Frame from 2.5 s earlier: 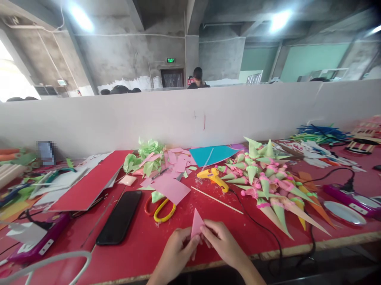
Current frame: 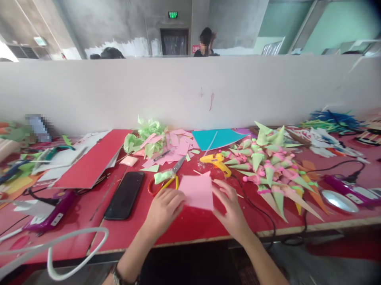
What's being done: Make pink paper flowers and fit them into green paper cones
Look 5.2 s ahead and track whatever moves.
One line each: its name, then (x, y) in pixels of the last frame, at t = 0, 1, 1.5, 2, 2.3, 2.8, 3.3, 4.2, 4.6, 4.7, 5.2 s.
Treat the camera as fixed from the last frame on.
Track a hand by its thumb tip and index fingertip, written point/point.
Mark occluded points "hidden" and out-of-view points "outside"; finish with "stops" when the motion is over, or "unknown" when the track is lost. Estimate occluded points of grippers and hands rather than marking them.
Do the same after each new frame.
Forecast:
pink paper sheet: (196, 192) (200, 209) (197, 210) (197, 211) (197, 211) (197, 209) (196, 208) (199, 207) (198, 206) (198, 206) (204, 207)
left hand: (182, 201)/(185, 201) (196, 225)/(196, 198) (196, 223)/(192, 193) (196, 225)/(192, 193) (196, 226)/(192, 194) (194, 229)/(193, 198) (191, 238)/(192, 206) (190, 237)/(192, 206) (189, 239)/(192, 206) (188, 239)/(192, 205) (203, 244)/(205, 214)
right hand: (214, 205)/(209, 190) (206, 208)/(209, 212) (197, 201)/(198, 203) (195, 200)/(199, 204) (195, 199)/(200, 203) (196, 199)/(198, 202) (196, 198)/(199, 200) (219, 214)/(211, 208) (225, 205)/(215, 198) (224, 207)/(213, 198) (210, 237)/(204, 216)

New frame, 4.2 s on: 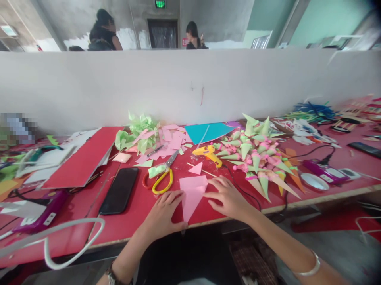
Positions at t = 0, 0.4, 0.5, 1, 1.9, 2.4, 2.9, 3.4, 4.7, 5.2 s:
pink paper sheet: (192, 196) (192, 195) (191, 196) (197, 196) (197, 208) (197, 209) (196, 202) stops
left hand: (185, 223)/(185, 196) (184, 225)/(185, 195) (183, 225)/(185, 195) (197, 228)/(197, 201) (187, 223)/(194, 215) (182, 224)/(188, 219) (185, 214)/(178, 219) (177, 214)/(187, 204) (159, 230)/(180, 221) (161, 230)/(181, 222)
right hand: (210, 200)/(203, 196) (216, 192)/(207, 187) (214, 194)/(205, 187) (203, 221)/(196, 204) (209, 217)/(197, 213) (209, 218)/(200, 217) (199, 209)/(205, 211) (201, 204)/(208, 209) (199, 225)/(193, 216) (218, 208)/(212, 204)

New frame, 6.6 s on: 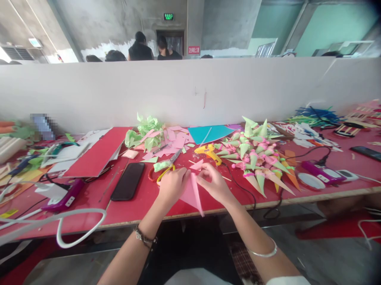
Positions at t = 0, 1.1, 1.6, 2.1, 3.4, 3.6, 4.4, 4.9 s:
pink paper sheet: (191, 192) (194, 187) (185, 178) (156, 174) (179, 183) (179, 183) (188, 189) (188, 195)
pink paper offcut strip: hidden hidden (203, 181) (212, 176) hidden hidden hidden hidden
left hand: (188, 172)/(185, 181) (188, 168)/(181, 179) (173, 170)/(169, 167) (149, 170)/(152, 187) (162, 130)/(161, 132) unknown
right hand: (198, 175)/(196, 171) (201, 172)/(205, 183) (204, 170)/(210, 183) (217, 166)/(219, 179) (189, 192)/(184, 191) (184, 192)/(186, 180) (194, 210)/(188, 190) (198, 212)/(189, 212)

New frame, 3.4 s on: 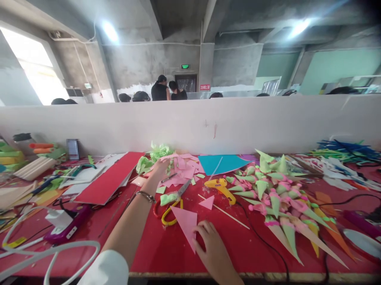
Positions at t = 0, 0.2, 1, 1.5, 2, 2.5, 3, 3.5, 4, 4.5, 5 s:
pink paper sheet: (187, 223) (187, 223) (198, 235) (197, 243) (198, 239) (198, 238) (198, 238) (198, 238) (197, 235) (197, 234) (200, 237)
right hand: (199, 238)/(192, 235) (192, 236)/(195, 219) (204, 269)/(197, 237) (209, 272)/(198, 270) (212, 247)/(210, 255) (212, 239)/(218, 253) (211, 236)/(217, 248) (212, 235)/(215, 241) (198, 249)/(190, 246) (200, 257)/(186, 249) (234, 263)/(217, 251)

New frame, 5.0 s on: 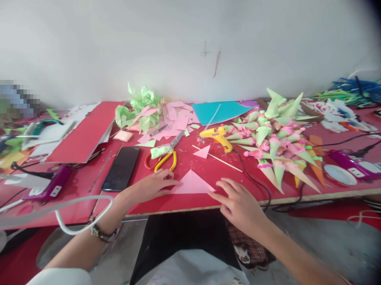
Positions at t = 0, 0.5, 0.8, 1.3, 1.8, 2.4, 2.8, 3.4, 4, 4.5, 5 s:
pink paper sheet: (192, 184) (192, 184) (192, 186) (196, 200) (203, 188) (197, 196) (190, 170) (186, 166) (187, 165) (189, 166) (198, 180)
left hand: (170, 190)/(182, 184) (171, 191)/(185, 182) (191, 211)/(197, 195) (196, 187)/(191, 191) (163, 167)/(165, 167) (187, 187)/(178, 197) (174, 171)/(176, 183) (176, 171)/(178, 175) (189, 177)/(191, 172) (190, 180)/(186, 173) (109, 180)/(105, 166)
right hand: (224, 199)/(209, 192) (222, 198)/(213, 192) (203, 208)/(197, 196) (201, 188)/(199, 191) (217, 178)/(215, 183) (213, 180)/(215, 189) (208, 176)/(203, 171) (200, 175)/(190, 168) (202, 172)/(187, 159) (196, 169)/(192, 161) (200, 178)/(199, 174)

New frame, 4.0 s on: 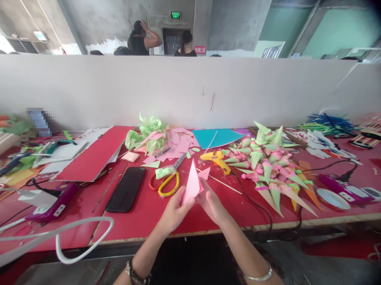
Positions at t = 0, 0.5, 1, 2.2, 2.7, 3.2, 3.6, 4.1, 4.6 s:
pink paper sheet: (192, 184) (194, 186) (202, 201) (198, 202) (193, 196) (192, 200) (196, 200) (197, 204) (196, 197)
left hand: (194, 197)/(195, 193) (195, 200)/(190, 193) (115, 199)/(112, 185) (203, 223)/(189, 189) unknown
right hand: (206, 191)/(191, 179) (200, 188)/(196, 181) (204, 199)/(202, 195) (203, 203)/(202, 187) (208, 203)/(204, 193) (205, 205)/(199, 204) (205, 203)/(202, 202) (204, 202)/(208, 209) (208, 197)/(208, 189)

